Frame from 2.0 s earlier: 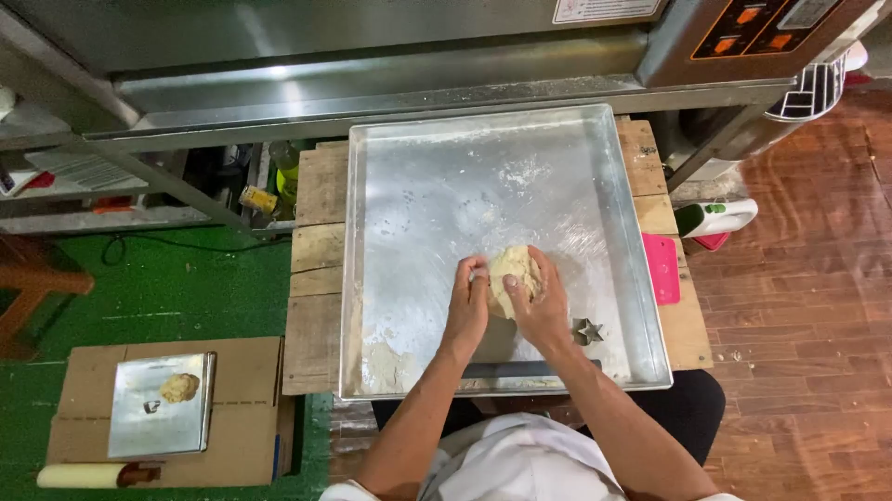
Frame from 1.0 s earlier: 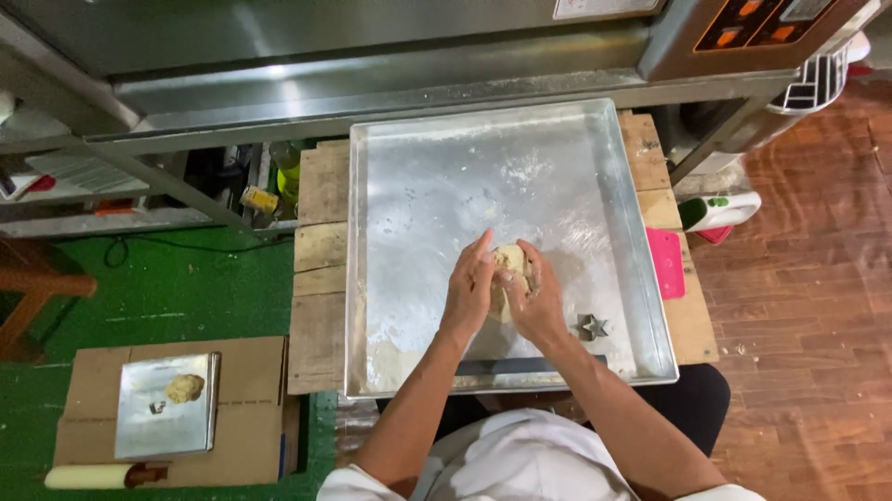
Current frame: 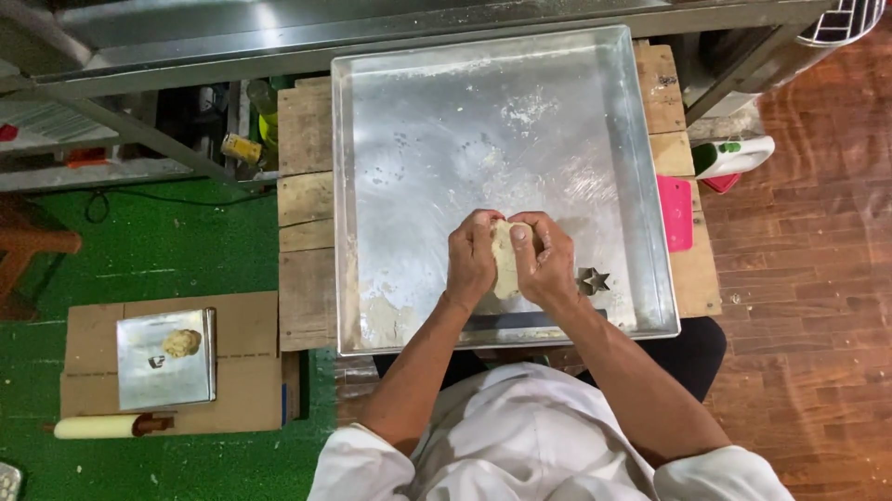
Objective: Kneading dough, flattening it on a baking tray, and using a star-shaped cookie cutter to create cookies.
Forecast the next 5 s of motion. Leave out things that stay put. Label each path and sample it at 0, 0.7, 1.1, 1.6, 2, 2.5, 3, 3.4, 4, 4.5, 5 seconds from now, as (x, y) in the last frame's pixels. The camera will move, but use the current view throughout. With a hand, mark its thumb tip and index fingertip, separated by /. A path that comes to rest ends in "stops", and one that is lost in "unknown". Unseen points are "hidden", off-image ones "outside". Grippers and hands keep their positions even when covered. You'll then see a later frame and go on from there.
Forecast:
large lump of dough: (509, 256) (517, 235) (515, 251) (525, 240) (511, 246) (522, 236) (517, 248) (523, 245) (577, 235) (595, 222) (603, 223)
left hand: (487, 214)/(510, 220) (491, 204)/(503, 196) (486, 209)/(500, 227) (499, 203)/(512, 181) (472, 205)/(502, 213) (503, 211)/(519, 212) (508, 197)/(508, 221) (498, 193)/(514, 195) (580, 224)/(575, 210) (606, 243)/(602, 207) (594, 252)/(612, 223)
right hand: (519, 229)/(509, 225) (509, 234)/(516, 210) (534, 200)/(513, 210) (538, 226)/(541, 202) (525, 202)/(521, 210) (525, 226)/(520, 221) (531, 215)/(520, 217) (552, 219)/(536, 215) (599, 241)/(600, 222) (616, 243)/(617, 222) (590, 245)/(598, 234)

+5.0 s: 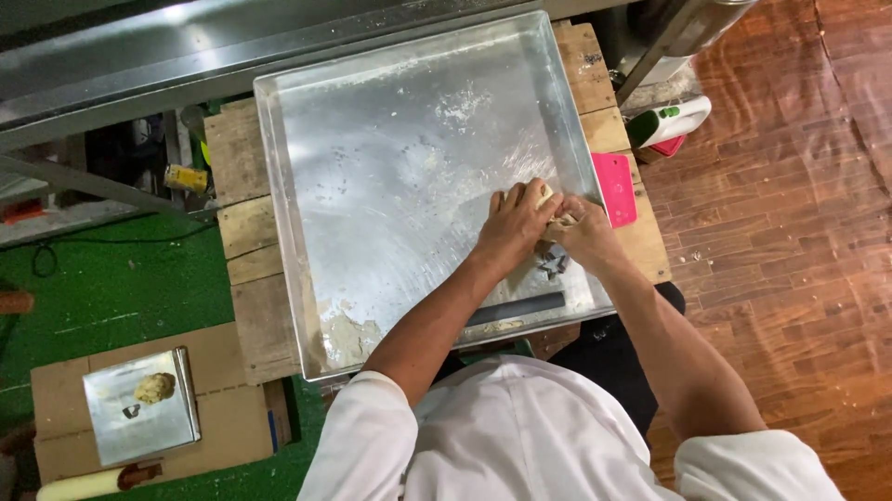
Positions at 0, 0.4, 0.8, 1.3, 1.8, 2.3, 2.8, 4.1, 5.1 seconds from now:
large lump of dough: (548, 206) (545, 207) (547, 202) (584, 209) (559, 208) stops
small piece of dough: hidden hidden (569, 227) (633, 238) (520, 230) (455, 245) (451, 258) (445, 263) (453, 257)
left hand: (544, 236)/(557, 205) (540, 228)/(550, 214) (548, 225)/(551, 216) (581, 213)/(598, 204) (504, 248)/(499, 218) (451, 247)/(447, 240) (438, 250)/(450, 248) (424, 260)/(433, 243) (436, 236)/(438, 240)
right hand: (538, 230)/(544, 218) (562, 241)/(551, 216) (555, 235)/(561, 225) (648, 230)/(643, 220) (521, 247)/(532, 216) (460, 237)/(456, 228) (455, 251)/(456, 265) (455, 263)/(455, 250) (461, 268)/(460, 227)

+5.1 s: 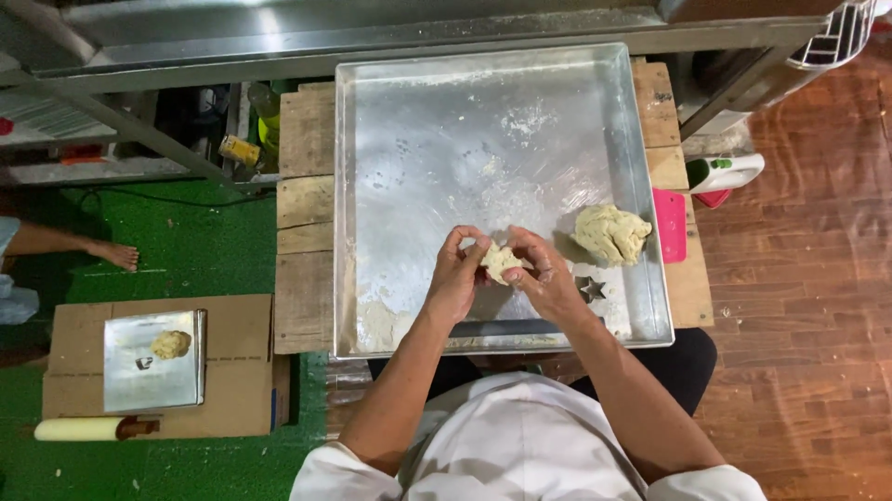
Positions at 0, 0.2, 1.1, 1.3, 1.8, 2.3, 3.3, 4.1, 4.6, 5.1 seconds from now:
small piece of dough: (500, 262) (499, 264) (488, 255) (486, 260) (482, 249) (487, 254) (485, 253) (492, 249) (496, 246) (495, 262)
left hand: (489, 237)/(488, 243) (479, 234)/(501, 241) (482, 267)/(483, 252) (483, 256)/(485, 253) (492, 258)/(480, 243) (460, 242)/(469, 230) (481, 265)/(470, 236) (477, 254)/(476, 232) (487, 259)/(483, 224) (477, 239)/(493, 256)
right hand: (507, 273)/(511, 234) (497, 280)/(497, 240) (510, 254)/(492, 245) (486, 274)/(492, 236) (492, 252)/(485, 247) (495, 257)/(492, 243) (503, 257)/(502, 248) (504, 257)/(509, 238) (505, 256)/(505, 238) (479, 285)/(501, 238)

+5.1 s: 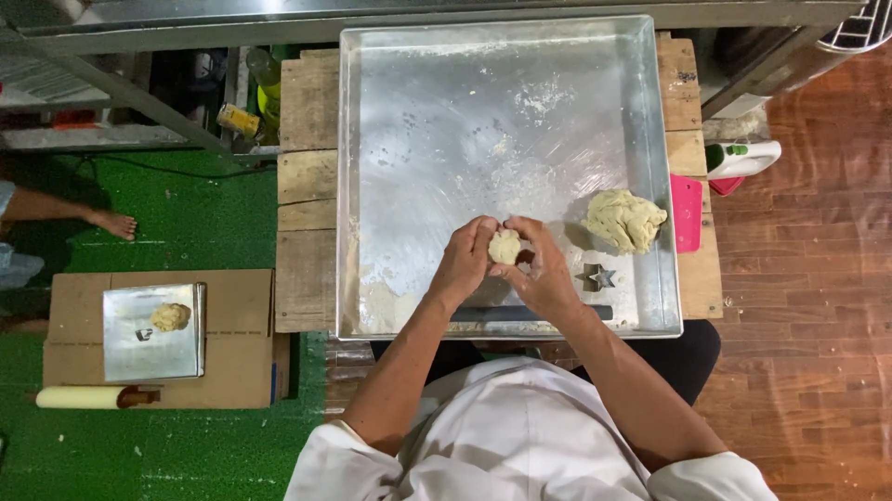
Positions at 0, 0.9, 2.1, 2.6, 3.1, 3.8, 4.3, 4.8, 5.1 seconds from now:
left hand: (487, 222)/(503, 240) (495, 238)/(495, 220) (484, 233)/(497, 240) (496, 231)/(506, 250) (495, 242)/(496, 229) (487, 250)/(482, 213) (478, 225)/(502, 227) (495, 241)/(494, 219) (498, 244)/(495, 224)
right hand: (488, 269)/(512, 222) (510, 247)/(512, 224) (500, 244)/(494, 232) (504, 260)/(513, 243) (506, 244)/(513, 217) (503, 248)/(513, 217) (491, 260)/(513, 208) (505, 244)/(512, 237) (519, 246)/(521, 225)

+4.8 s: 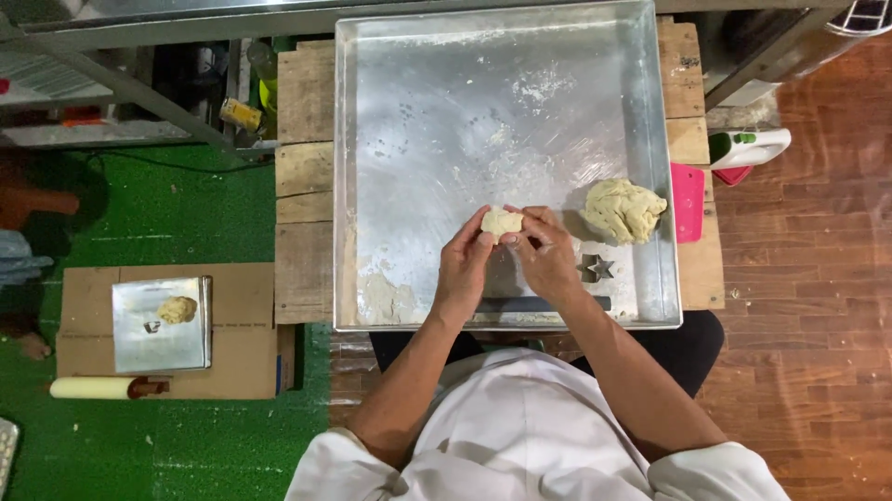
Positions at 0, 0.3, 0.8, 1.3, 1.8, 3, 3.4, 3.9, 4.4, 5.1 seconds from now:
small piece of dough: (500, 223) (507, 227) (505, 241) (496, 240) (494, 223) (485, 237) (489, 234) (487, 232) (485, 239) (480, 239)
thin dark gray rolling pin: (524, 305) (524, 305) (524, 305) (524, 305) (524, 305) (524, 305) (524, 305) (524, 305) (519, 304) (490, 256)
left hand: (490, 231)/(490, 209) (494, 234)/(491, 214) (495, 222)/(509, 227) (480, 222)/(494, 225) (483, 223)/(484, 212) (474, 224)/(486, 230) (483, 233)/(483, 214) (486, 234)/(474, 209) (476, 241)/(469, 219) (455, 261)/(440, 255)
right hand: (501, 235)/(508, 227) (515, 236)/(517, 215) (507, 247)/(509, 227) (492, 251)/(502, 215) (487, 243)/(508, 203) (483, 262)/(493, 220) (489, 238)/(499, 216) (494, 233)/(496, 226) (525, 308)/(522, 286) (510, 262)/(499, 246)

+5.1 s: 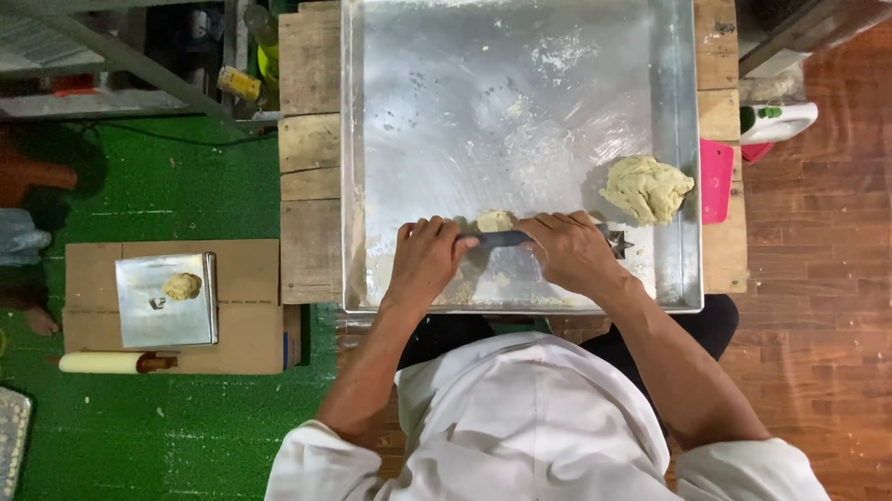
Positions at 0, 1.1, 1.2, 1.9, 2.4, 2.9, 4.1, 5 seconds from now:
thin dark gray rolling pin: (509, 238) (499, 215) (499, 212) (500, 208) (503, 226) (503, 221) (508, 236) (502, 198)
left hand: (471, 242)/(455, 235) (451, 197)/(457, 156) (451, 190)/(457, 150) (462, 186)/(461, 154) (471, 212)/(463, 181) (462, 204)/(460, 170) (479, 234)/(467, 201) (461, 154)/(458, 117)
right hand: (529, 244)/(519, 227) (520, 187)/(515, 135) (522, 180)/(518, 130) (519, 166)/(528, 125) (517, 197)/(526, 159) (519, 183)/(526, 148) (523, 211)/(529, 177) (525, 143)/(530, 100)

